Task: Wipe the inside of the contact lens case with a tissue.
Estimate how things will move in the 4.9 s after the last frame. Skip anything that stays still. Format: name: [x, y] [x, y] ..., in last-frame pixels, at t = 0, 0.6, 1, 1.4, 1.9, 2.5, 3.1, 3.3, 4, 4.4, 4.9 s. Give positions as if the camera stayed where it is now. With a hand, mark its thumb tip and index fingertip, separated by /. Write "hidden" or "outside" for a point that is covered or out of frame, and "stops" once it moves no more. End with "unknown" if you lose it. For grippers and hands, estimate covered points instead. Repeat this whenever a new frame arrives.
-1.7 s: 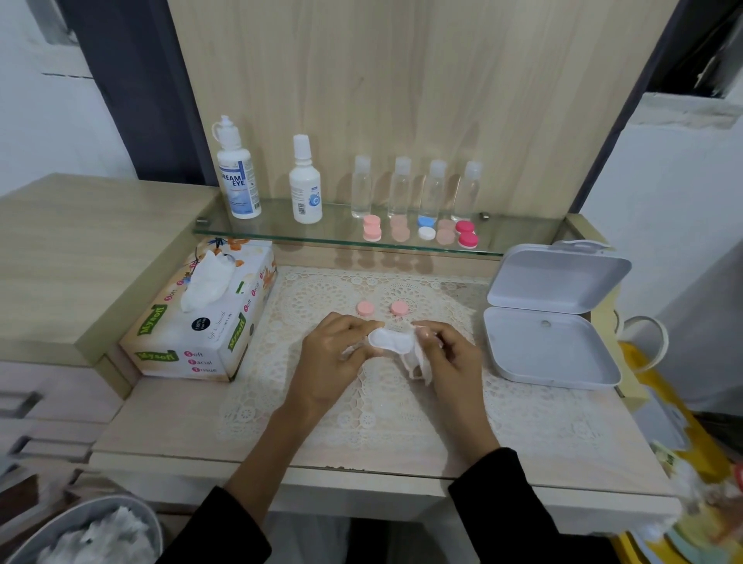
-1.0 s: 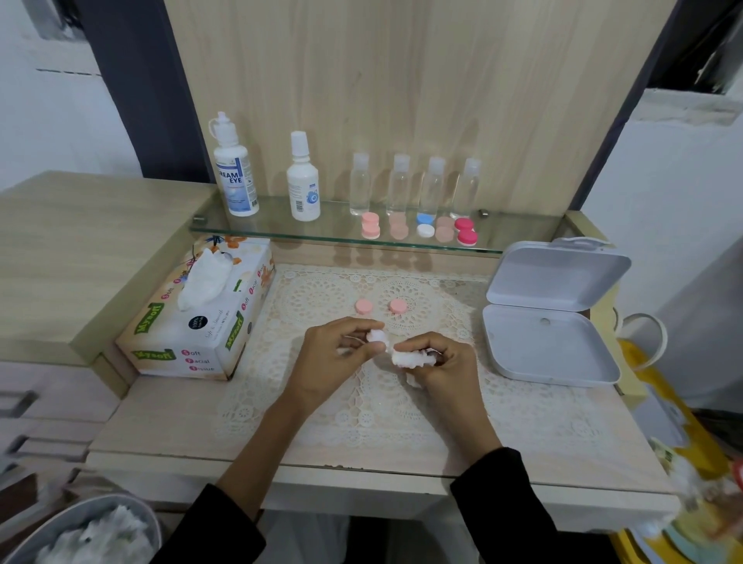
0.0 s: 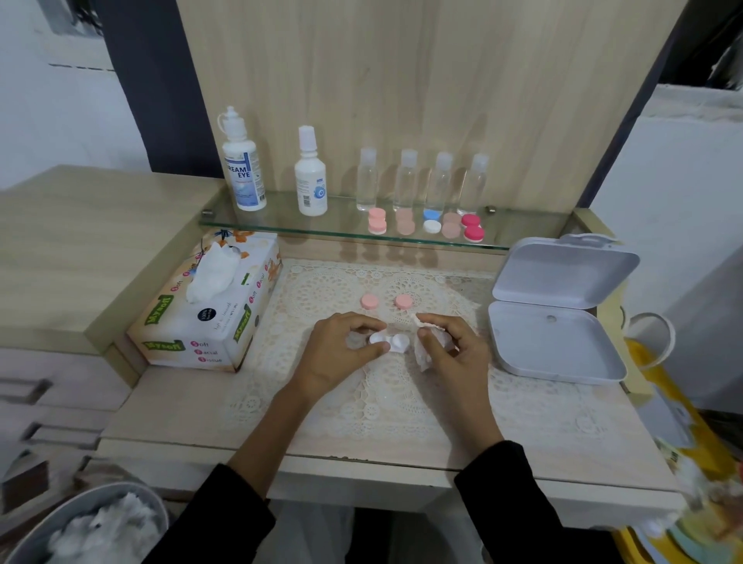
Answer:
crumpled white tissue: [427, 342] [307, 361] [107, 458] [0, 553] outside hidden hidden hidden hidden hidden hidden
left hand: [387, 344]/[386, 323] [278, 322]/[292, 308] [30, 413]/[50, 390] outside outside outside/[6, 429] [255, 347]/[273, 337] [324, 340]/[339, 326] [387, 346]/[386, 330] [390, 348]/[387, 324] [374, 352]/[369, 320]
right hand: [421, 331]/[417, 317] [299, 358]/[284, 348] [103, 446]/[75, 446] outside [34, 546]/[15, 546] [18, 469]/outside [292, 356]/[278, 347] [357, 348]/[347, 335] [398, 348]/[398, 336] [396, 348]/[398, 327] [406, 358]/[427, 315]

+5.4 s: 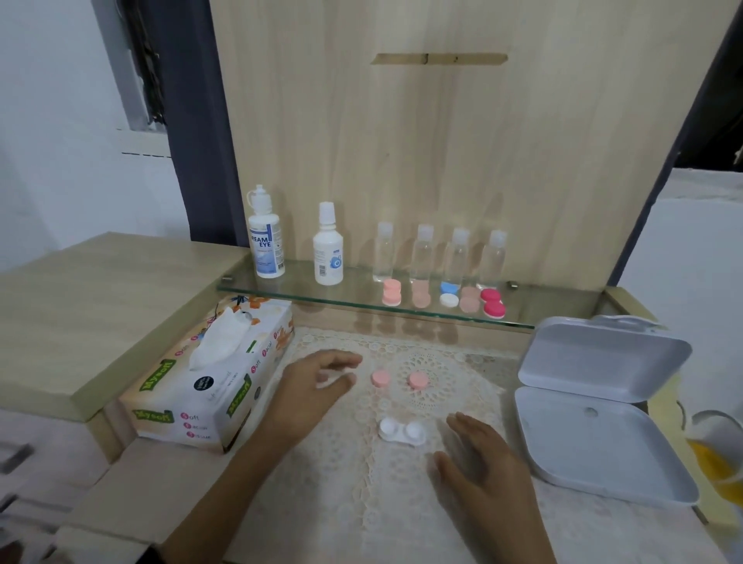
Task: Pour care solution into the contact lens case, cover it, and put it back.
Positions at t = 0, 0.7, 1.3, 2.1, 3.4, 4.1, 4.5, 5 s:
small white solution bottle: [329, 256] [329, 260] [325, 417] [320, 423] stops
white bottle cap: [326, 214] [325, 216] [328, 367] [316, 376] [317, 380] [346, 364] [343, 378] [343, 378]
left hand: [354, 373]/[364, 358] [347, 250]/[323, 235] [362, 424]/[339, 377] [345, 439]/[329, 392] [349, 439]/[332, 394] [344, 438]/[329, 392] [349, 439]/[330, 389] [339, 447]/[328, 397]
right hand: [434, 459]/[442, 418] [440, 460]/[441, 432] [440, 450]/[435, 412] [279, 378]/[316, 362] [317, 389]/[299, 379] [344, 379]/[340, 349] [342, 381]/[350, 345] [423, 451]/[431, 405]

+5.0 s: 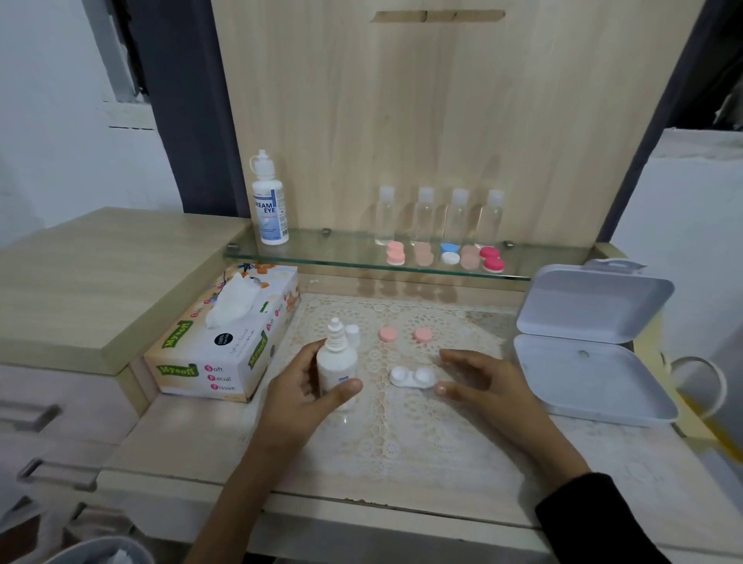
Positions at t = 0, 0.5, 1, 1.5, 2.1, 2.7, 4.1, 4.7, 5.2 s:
small white solution bottle: [337, 369] [338, 358] [345, 361] [355, 369] [367, 369] [367, 371] [387, 376] stops
left hand: [359, 387]/[344, 346] [359, 376]/[348, 334] [357, 384]/[356, 341] [357, 382]/[368, 349] [358, 372]/[363, 351] [357, 375]/[356, 357] [380, 389]/[381, 360] [381, 375]/[379, 356] [379, 373]/[379, 356]
right hand: [434, 392]/[438, 353] [426, 394]/[428, 361] stops

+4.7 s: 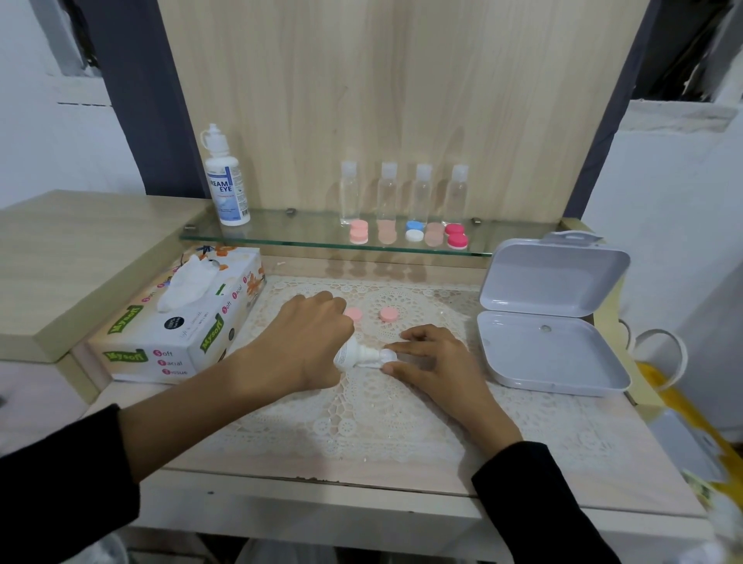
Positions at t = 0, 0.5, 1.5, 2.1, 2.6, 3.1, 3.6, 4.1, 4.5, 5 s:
pink lens case cap: [354, 314] [354, 314] [354, 314] [354, 314] [354, 314] [359, 332] [365, 349] stops
small white solution bottle: [349, 354] [350, 353] [325, 316] [292, 308] stops
left hand: [339, 354]/[339, 336] [338, 353]/[339, 336] [344, 337]/[329, 302] [312, 308]/[290, 283] [313, 325]/[315, 298] [342, 325]/[363, 306] [372, 349]/[378, 332] [366, 353]/[380, 338] [379, 359]/[371, 333] [380, 362]/[371, 336]

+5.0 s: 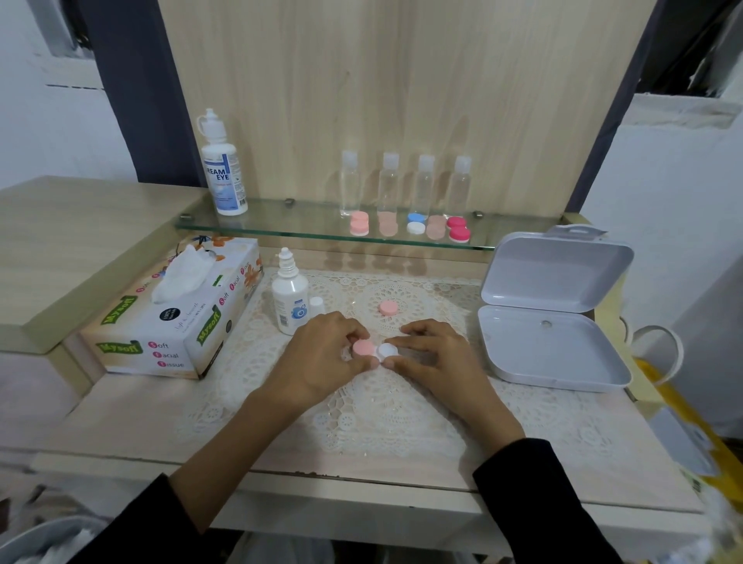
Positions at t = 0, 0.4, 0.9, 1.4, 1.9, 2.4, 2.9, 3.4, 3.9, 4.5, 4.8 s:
pink lens case cap: [388, 307] [388, 307] [388, 307] [388, 307] [388, 307] [391, 332] [388, 345] stops
left hand: [381, 355]/[371, 330] [370, 356]/[375, 333] stops
right hand: [384, 358]/[385, 336] [385, 359]/[385, 337] [385, 359]/[385, 338] [385, 359]/[385, 338] [385, 311]/[393, 296] [386, 333]/[380, 328] [384, 350]/[374, 335] [374, 356]/[382, 331] [382, 354]/[383, 345] [383, 358]/[394, 351] [381, 359]/[395, 352]

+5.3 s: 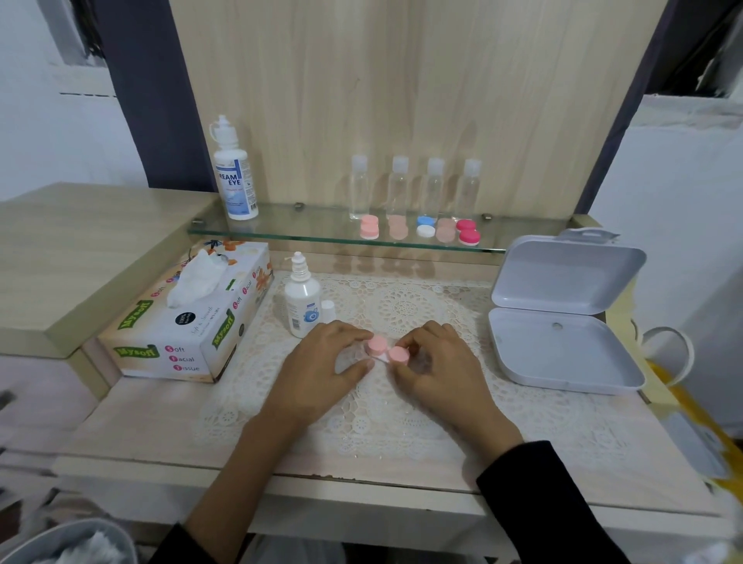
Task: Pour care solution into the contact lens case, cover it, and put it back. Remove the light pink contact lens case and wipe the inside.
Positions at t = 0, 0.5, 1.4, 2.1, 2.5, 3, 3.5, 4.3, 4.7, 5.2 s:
white contact lens case base: [387, 354] [388, 350] [352, 255] [337, 224] stops
pink lens case cap: [376, 343] [380, 339] [351, 244] [338, 217] stops
pink lens case cap: [398, 354] [396, 353] [355, 257] [337, 226] stops
light pink contact lens case: [369, 227] [369, 227] [369, 227] hidden hidden [368, 223] [371, 224] [394, 344] [397, 354] [398, 356]
left hand: [374, 357]/[373, 332] [358, 370]/[355, 339] [357, 367]/[354, 334] [354, 367]/[355, 342] [353, 366]/[354, 343] [353, 366]/[355, 338] [354, 365]/[355, 339] [353, 367]/[354, 338] [354, 368]/[356, 343] [374, 363]/[376, 338]
right hand: [392, 360]/[398, 354] [390, 359]/[398, 352] [350, 259]/[362, 257] [330, 227]/[347, 219] [326, 225]/[346, 219] [351, 226]/[380, 213] [365, 224]/[384, 222] [394, 345]/[397, 334] [399, 356]/[398, 340] [400, 355]/[397, 338]

